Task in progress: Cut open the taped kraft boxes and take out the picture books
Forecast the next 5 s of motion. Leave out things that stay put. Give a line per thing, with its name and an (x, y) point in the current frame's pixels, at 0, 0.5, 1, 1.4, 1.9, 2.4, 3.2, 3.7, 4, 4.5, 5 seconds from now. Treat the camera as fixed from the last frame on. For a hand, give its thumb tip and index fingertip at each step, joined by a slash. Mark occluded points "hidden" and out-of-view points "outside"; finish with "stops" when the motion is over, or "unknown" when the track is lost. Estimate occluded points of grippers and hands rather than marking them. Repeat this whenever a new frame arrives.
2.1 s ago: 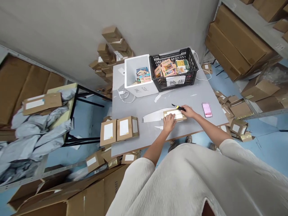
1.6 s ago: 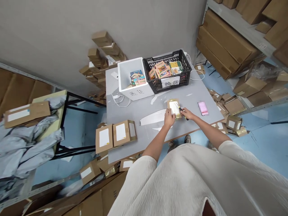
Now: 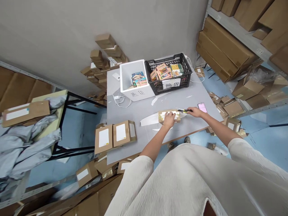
left hand: (175, 121)/(176, 116) (175, 121)/(176, 116) (175, 120)/(175, 113) (171, 114)/(173, 111) (172, 115)/(174, 110) (172, 116)/(173, 110) (168, 124)/(163, 116) (167, 122)/(161, 115) (167, 122)/(161, 113) (167, 122)/(159, 114) (165, 122)/(164, 121)
right hand: (187, 113)/(186, 112) (185, 114)/(184, 114) (187, 116)/(188, 117) (187, 114)/(186, 115) (188, 118)/(186, 115) (188, 115)/(186, 112) (189, 116)/(190, 114) (182, 113)/(181, 109) (179, 116)/(177, 109) (178, 107)/(178, 107) (176, 112)/(175, 109)

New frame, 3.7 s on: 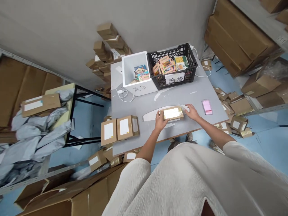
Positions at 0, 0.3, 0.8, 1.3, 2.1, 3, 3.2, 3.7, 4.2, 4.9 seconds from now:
translucent white wrapping sleeve: hidden hidden hidden hidden (172, 114) hidden hidden hidden (177, 90) (192, 102)
small pink picture book: hidden hidden hidden hidden (172, 114) hidden hidden hidden (176, 92) (187, 108)
left hand: (169, 119)/(163, 111) (169, 119)/(163, 109) (169, 119)/(161, 110) (167, 118)/(166, 117) (166, 122)/(163, 112) (169, 124)/(165, 108) stops
right hand: (185, 110)/(184, 105) (182, 113)/(180, 106) (181, 103)/(181, 103) (179, 108)/(178, 106) (183, 111)/(180, 102) unknown

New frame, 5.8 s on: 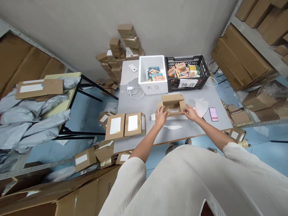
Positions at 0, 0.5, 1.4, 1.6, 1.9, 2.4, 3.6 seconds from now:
small taped kraft box: (173, 106) (159, 105) stops
translucent white wrapping sleeve: (201, 107) (201, 107) (201, 106) (199, 107) (196, 108) (184, 94) (153, 99)
left hand: (168, 115)/(168, 115) (155, 113)/(156, 112) (197, 116)/(198, 113) (198, 118)/(198, 115) (196, 115)/(196, 110) (181, 103)/(182, 102) (165, 102)/(166, 99)
right hand: (183, 112)/(184, 113) (170, 110)/(169, 109) (198, 117)/(199, 110) (198, 116)/(196, 113) (198, 112)/(196, 112) (185, 102)/(183, 97) (178, 102)/(176, 100)

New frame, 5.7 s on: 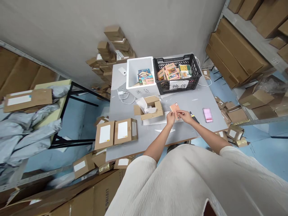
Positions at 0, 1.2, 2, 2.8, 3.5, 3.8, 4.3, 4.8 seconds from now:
small taped kraft box: (150, 109) (150, 109) (150, 109) (152, 109) (152, 111) (149, 105) (97, 126) hidden
small pink picture book: (176, 112) (174, 108) (173, 78) (169, 71) stops

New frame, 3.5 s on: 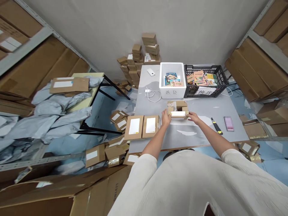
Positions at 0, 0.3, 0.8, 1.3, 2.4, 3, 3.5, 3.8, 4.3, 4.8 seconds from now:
small taped kraft box: (178, 111) (178, 105) (134, 117) hidden hidden hidden hidden hidden hidden hidden
kraft box with white label: (151, 126) (151, 126) (151, 126) (151, 126) (176, 124) (197, 121) (196, 121) (198, 120) (197, 119) (198, 117)
left hand: (170, 114)/(167, 109) (170, 112)/(167, 107) (131, 128)/(126, 125) (116, 143)/(111, 137) (168, 131)/(169, 123) (190, 123)/(188, 115) (189, 118)/(184, 114) (189, 114)/(184, 110) (188, 117)/(185, 116) (188, 114)/(185, 113)
right hand: (187, 114)/(186, 113) (188, 107)/(187, 105) (150, 113)/(150, 109) (134, 122)/(133, 117) (184, 123)/(183, 120) (205, 123)/(204, 121) (203, 118)/(203, 114) (205, 114)/(205, 112) (204, 117)/(204, 118) (205, 116)/(205, 111)

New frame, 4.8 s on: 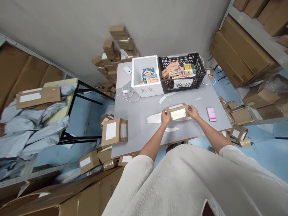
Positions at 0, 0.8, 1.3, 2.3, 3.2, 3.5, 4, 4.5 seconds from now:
kraft box with white label: (178, 113) (178, 115) (178, 111) (181, 110) (178, 109) (177, 109) (168, 112) (176, 115)
left hand: (168, 111)/(166, 109) (171, 117)/(166, 113) (169, 110)/(165, 108) (172, 113)/(170, 109) (174, 113)/(174, 108) (178, 113)/(180, 108) (163, 115)/(159, 109) (169, 120)/(168, 114)
right hand: (186, 110)/(187, 106) (185, 116)/(187, 110) (187, 109)/(188, 107) (193, 107)/(190, 107) (185, 109)/(185, 106) (184, 108)/(183, 107) (175, 111)/(175, 113) (187, 116)/(185, 115)

